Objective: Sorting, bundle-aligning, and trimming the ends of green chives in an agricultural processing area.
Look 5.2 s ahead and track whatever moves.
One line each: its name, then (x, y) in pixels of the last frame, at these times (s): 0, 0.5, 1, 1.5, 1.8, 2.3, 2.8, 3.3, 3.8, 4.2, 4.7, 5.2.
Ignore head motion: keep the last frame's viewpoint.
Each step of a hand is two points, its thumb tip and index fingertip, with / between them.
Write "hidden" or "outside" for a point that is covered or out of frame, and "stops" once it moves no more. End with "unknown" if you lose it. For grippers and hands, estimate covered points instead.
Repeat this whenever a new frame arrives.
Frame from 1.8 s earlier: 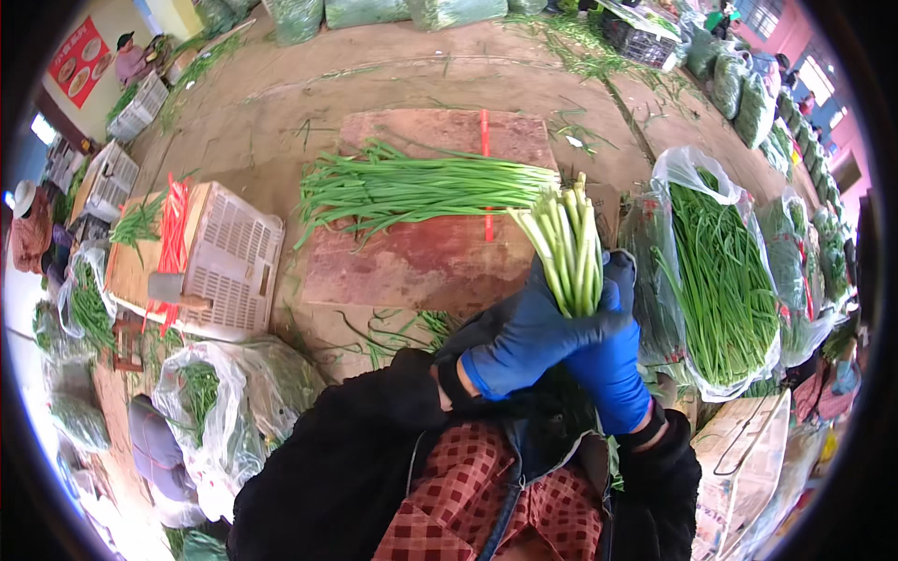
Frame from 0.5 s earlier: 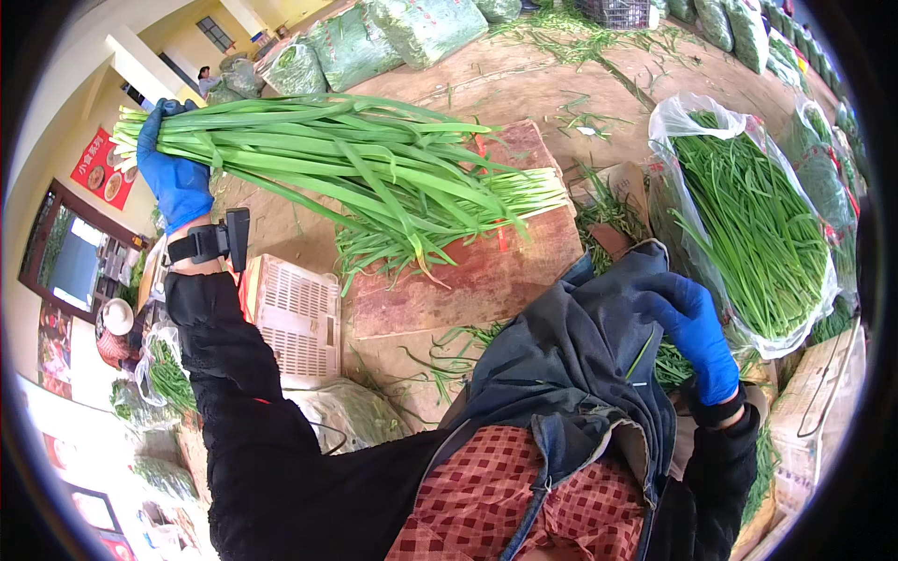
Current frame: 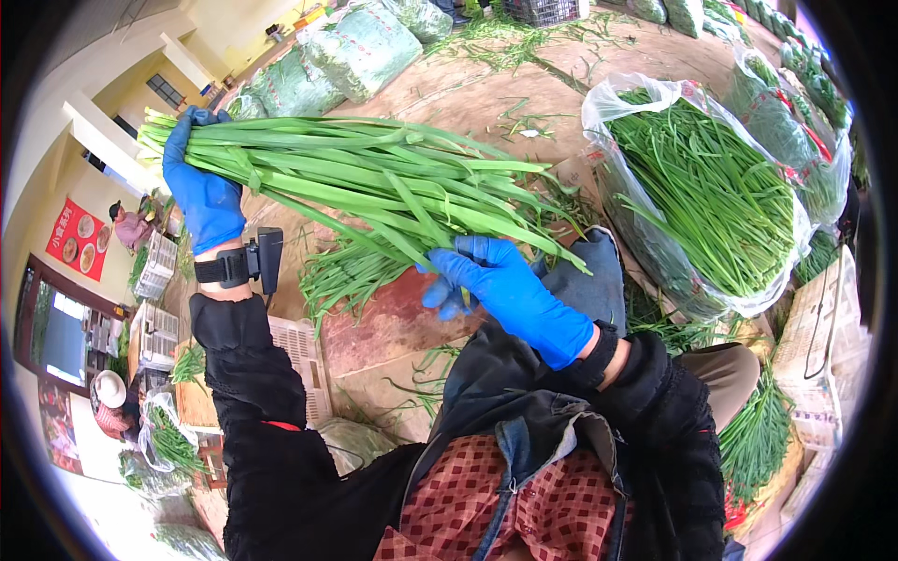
bunch of green chives with pale stems: (351, 175) (328, 191) (197, 174) (411, 213) (417, 214) (404, 204) (408, 219) (411, 222) (397, 210) (395, 221) (402, 242) (388, 225)
left hand: (185, 119)/(193, 111) (161, 161)/(166, 154) (160, 57)/(167, 39) (441, 200)/(446, 169) (449, 213)/(446, 182) (433, 203)/(436, 175) (436, 214)/(439, 184) (441, 217)/(449, 190) (422, 205)/(422, 173) (428, 221)/(430, 189) (437, 229)/(441, 219) (420, 223)/(419, 192)
right hand: (435, 256)/(428, 270) (612, 258)/(599, 261) (626, 278)/(627, 266) (628, 290)/(627, 282) (621, 294)/(621, 285) (619, 292)/(619, 285) (618, 291)/(619, 284) (618, 292)/(618, 285) (619, 294)/(617, 287) (618, 292)/(618, 287) (619, 296)/(617, 287) (627, 292)/(626, 285)

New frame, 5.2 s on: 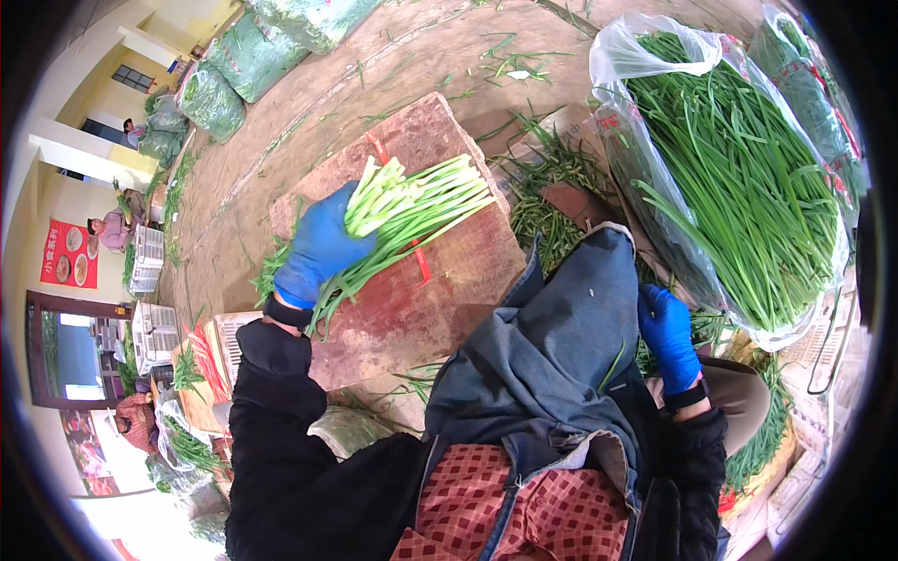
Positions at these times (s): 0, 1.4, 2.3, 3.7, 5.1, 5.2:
bunch of green chives with pale stems: (337, 236) (351, 244) (375, 229) (392, 220) (384, 227) (381, 225)
left hand: (377, 228)/(372, 185) (414, 237)/(412, 199) (425, 237)/(421, 196) (428, 245)/(415, 172) (432, 231)/(428, 177) (434, 230)/(429, 177)
right hand: (637, 295)/(636, 285) (451, 203)/(438, 178) (516, 186)/(501, 146) (609, 267)/(611, 241) (603, 228)/(609, 224) (605, 223)/(611, 219)

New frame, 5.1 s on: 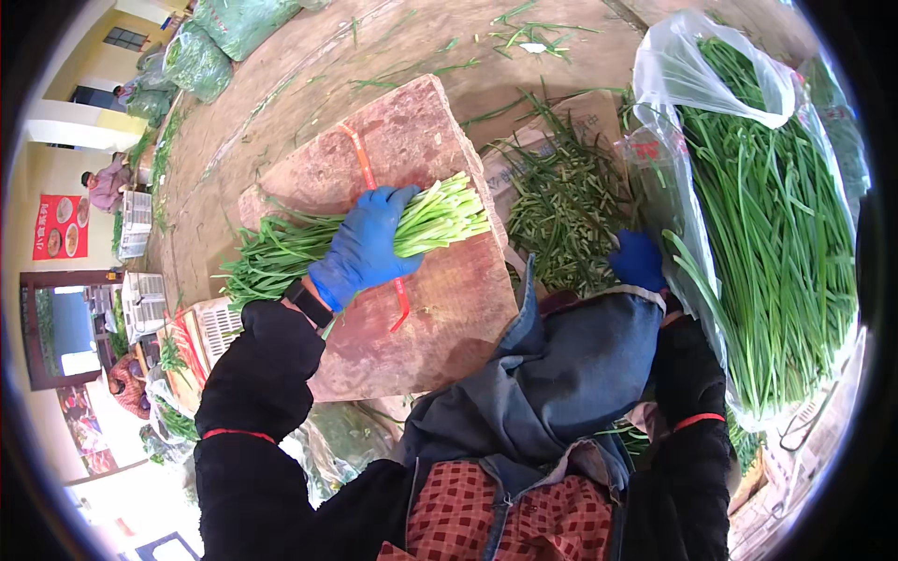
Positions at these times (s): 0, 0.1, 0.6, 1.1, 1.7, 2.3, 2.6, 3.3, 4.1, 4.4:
bunch of green chives with pale stems: (358, 244) (354, 241) (354, 243) (355, 240) (353, 241) (355, 241) (356, 239) (319, 253) (322, 254) (327, 246)
rusty cleaver: (583, 208) (583, 208) (513, 171) (478, 193) (460, 150) (584, 196) (573, 211) stops
left hand: (415, 249)/(413, 184) (416, 248)/(413, 184) (417, 245)/(413, 188) (419, 243)/(417, 191) (421, 241)/(422, 192) (417, 247)/(414, 184) (413, 253)/(410, 185) (413, 261)/(406, 187) (405, 266)/(386, 201) (392, 268)/(367, 161)
right hand: (611, 243)/(618, 240) (614, 243)/(622, 239) (559, 277)/(573, 258) (521, 292)/(537, 279) (500, 218)/(508, 212) (601, 247)/(608, 235) (589, 247)/(593, 233) (430, 245)/(380, 189) (452, 266)/(414, 200) (620, 396)/(636, 343)

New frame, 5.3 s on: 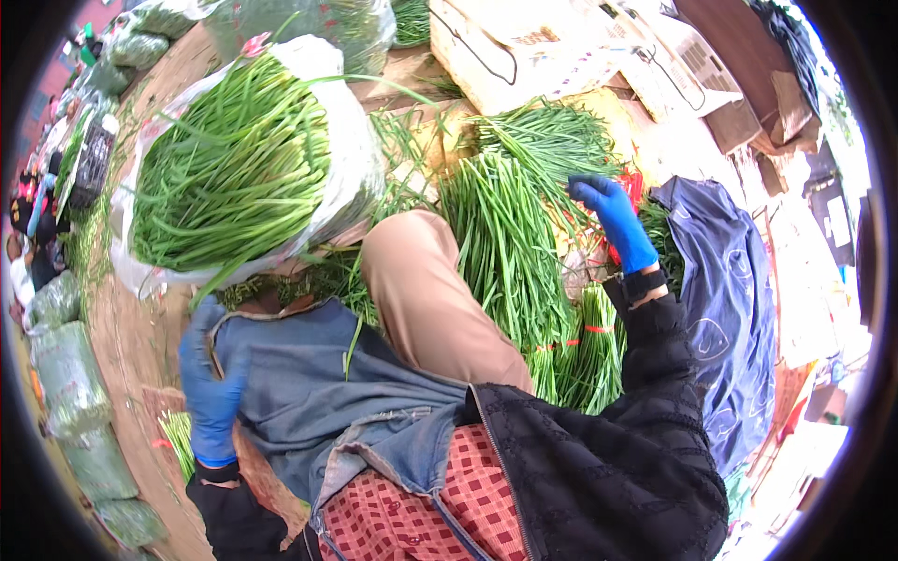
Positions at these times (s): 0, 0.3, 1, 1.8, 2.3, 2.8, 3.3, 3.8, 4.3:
left hand: (244, 346)/(208, 302) (354, 304)/(337, 261) (465, 274)/(468, 249) (463, 258)/(468, 238) (466, 252)/(470, 233) (469, 257)/(476, 241) stops
right hand: (576, 186)/(570, 177) (572, 221)/(567, 218) (496, 148)/(500, 131) (491, 139)/(488, 123) (493, 158)/(481, 137) (498, 168)/(487, 151) (500, 164)/(492, 154) (503, 150)/(504, 137) (492, 163)/(481, 147)

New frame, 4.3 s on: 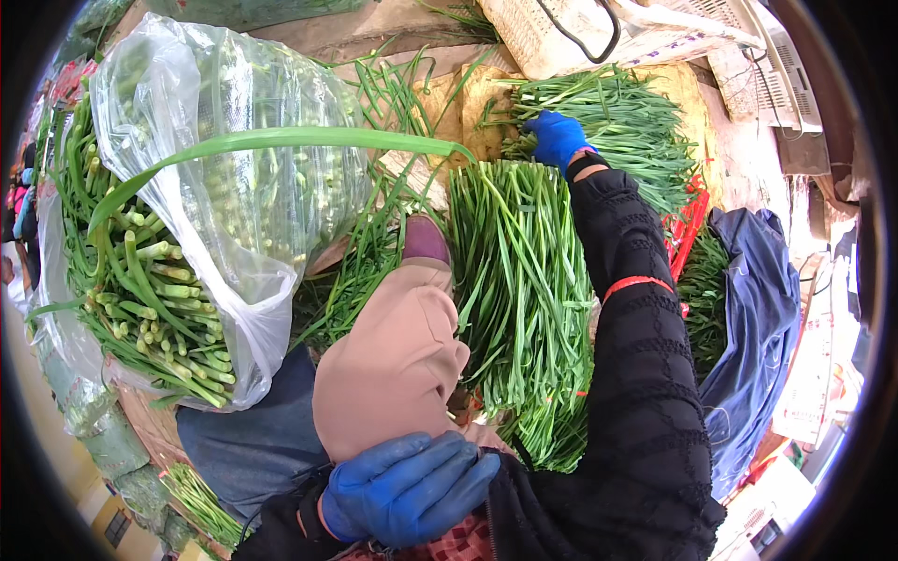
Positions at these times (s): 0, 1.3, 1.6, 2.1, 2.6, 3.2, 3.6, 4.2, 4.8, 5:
bunch of leafy green chives: (592, 143) (641, 152) (636, 156) (601, 176) (579, 216) (574, 222) (603, 213) (581, 273) (586, 303) hidden
left hand: (477, 480)/(489, 456) (472, 468)/(488, 460) (481, 474)/(500, 466) (542, 221)/(526, 166) (552, 217)/(579, 168) (558, 222)/(558, 179) (585, 204)/(579, 182) (594, 285)/(600, 236) (628, 491)/(729, 234) unknown
right hand: (539, 149)/(525, 121) (631, 116)/(636, 100) (627, 126)/(635, 109) (588, 158)/(600, 143) (564, 220)/(594, 168) (567, 219)/(573, 188) (552, 197)/(572, 157) (534, 198)/(543, 107) (587, 123)/(578, 103) (605, 134)/(603, 109)

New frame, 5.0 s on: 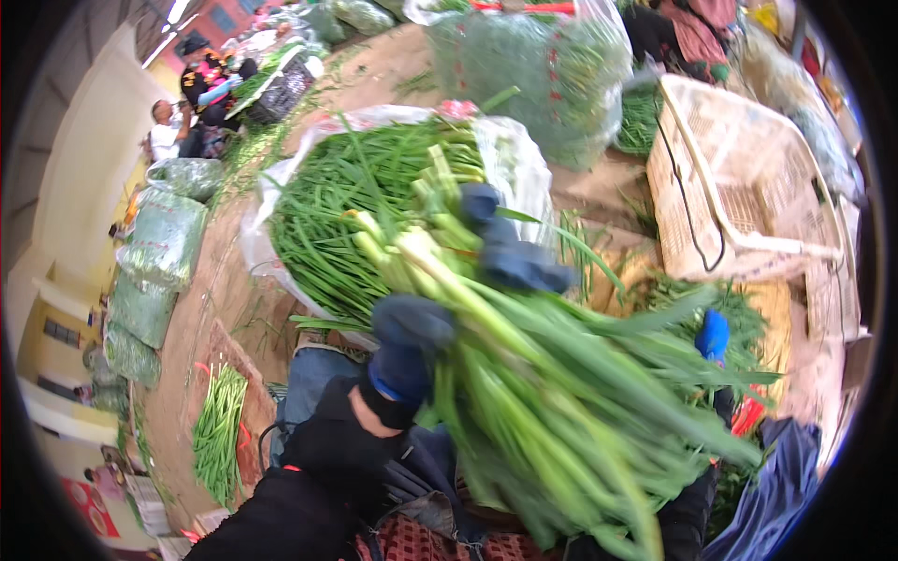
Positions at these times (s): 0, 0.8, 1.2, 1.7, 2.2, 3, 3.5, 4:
bunch of leafy green chives: (540, 372) (319, 493) (325, 498) (292, 538) (357, 502) (304, 488) (457, 179) (497, 207)
left hand: (427, 337)/(468, 225) (237, 438)/(258, 378) (269, 475)/(268, 418) (290, 527)/(290, 463) (318, 459)/(323, 421) (236, 478)/(247, 407) (287, 488)/(275, 463) (334, 526)/(336, 511)
right hand: (697, 321)/(702, 302) (280, 480)/(304, 412) (294, 469)/(314, 436) (189, 453)/(218, 439) (267, 454)/(288, 385) (298, 483)/(293, 418) (336, 64)/(353, 62) (396, 106)/(409, 61)

